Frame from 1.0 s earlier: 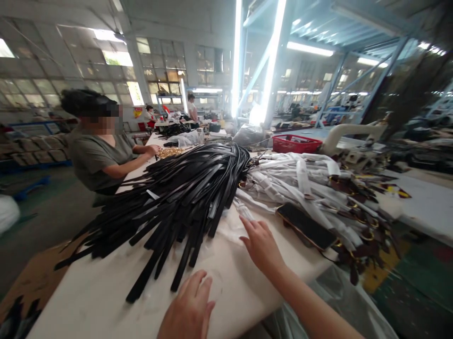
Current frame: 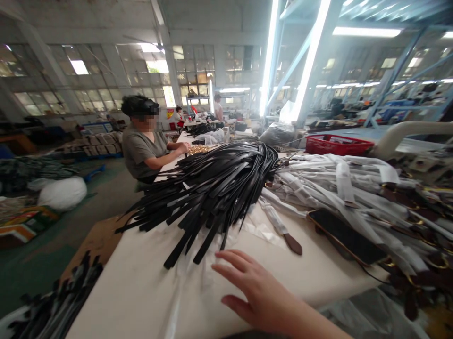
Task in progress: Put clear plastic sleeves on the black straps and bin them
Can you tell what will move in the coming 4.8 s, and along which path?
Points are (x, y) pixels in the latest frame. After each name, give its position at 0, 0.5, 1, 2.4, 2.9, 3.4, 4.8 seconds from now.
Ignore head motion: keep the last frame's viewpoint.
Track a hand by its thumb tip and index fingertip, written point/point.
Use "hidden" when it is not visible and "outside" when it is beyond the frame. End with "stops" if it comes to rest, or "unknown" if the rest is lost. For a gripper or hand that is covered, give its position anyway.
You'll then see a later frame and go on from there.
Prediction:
clear plastic sleeve: hidden hidden (225, 319) hidden outside outside outside
black strap: hidden hidden hidden hidden hidden (228, 231) (242, 261)
right hand: (224, 303)/(212, 272) (208, 287)/(202, 255) (221, 321)/(232, 335) (264, 252)/(266, 263) (245, 310)/(246, 321) (222, 250)/(237, 269) (221, 316)/(231, 314)

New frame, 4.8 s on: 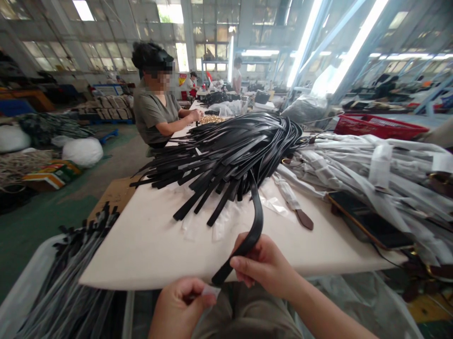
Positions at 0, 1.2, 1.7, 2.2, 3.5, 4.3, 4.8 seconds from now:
clear plastic sleeve: (209, 296) hidden hidden outside (146, 308) outside hidden
black strap: (255, 221) (234, 241) (231, 259) (210, 270) (163, 286) (100, 331) hidden
right hand: (230, 263)/(237, 263) (209, 284)/(203, 301) (210, 288)/(192, 295) (200, 263)/(184, 268) (153, 297)/(156, 304) (116, 300)/(129, 317) (267, 252)/(259, 256)

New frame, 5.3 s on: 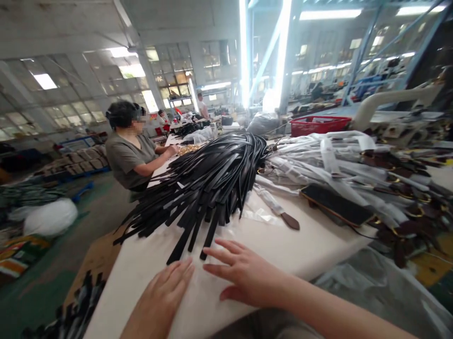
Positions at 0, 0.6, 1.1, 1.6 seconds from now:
clear plastic sleeve: (188, 262) (170, 269) outside hidden
left hand: (163, 290)/(189, 272) (150, 287)/(165, 285) unknown
right hand: (223, 301)/(208, 270) (200, 257)/(195, 234) (200, 256)/(195, 234) (200, 285)/(187, 262)

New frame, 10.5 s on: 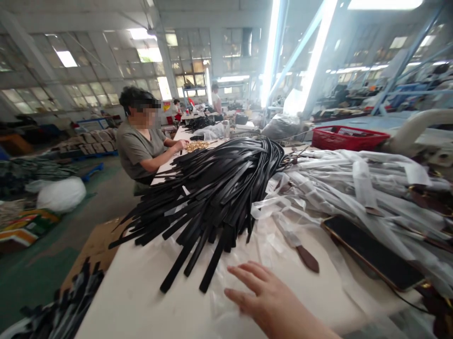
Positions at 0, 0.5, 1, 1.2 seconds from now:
black strap: (216, 256) (216, 256) (215, 256) (205, 279)
right hand: (238, 306)/(225, 296) (193, 315)/(185, 296) (209, 247)/(219, 257) (200, 272)/(215, 283)

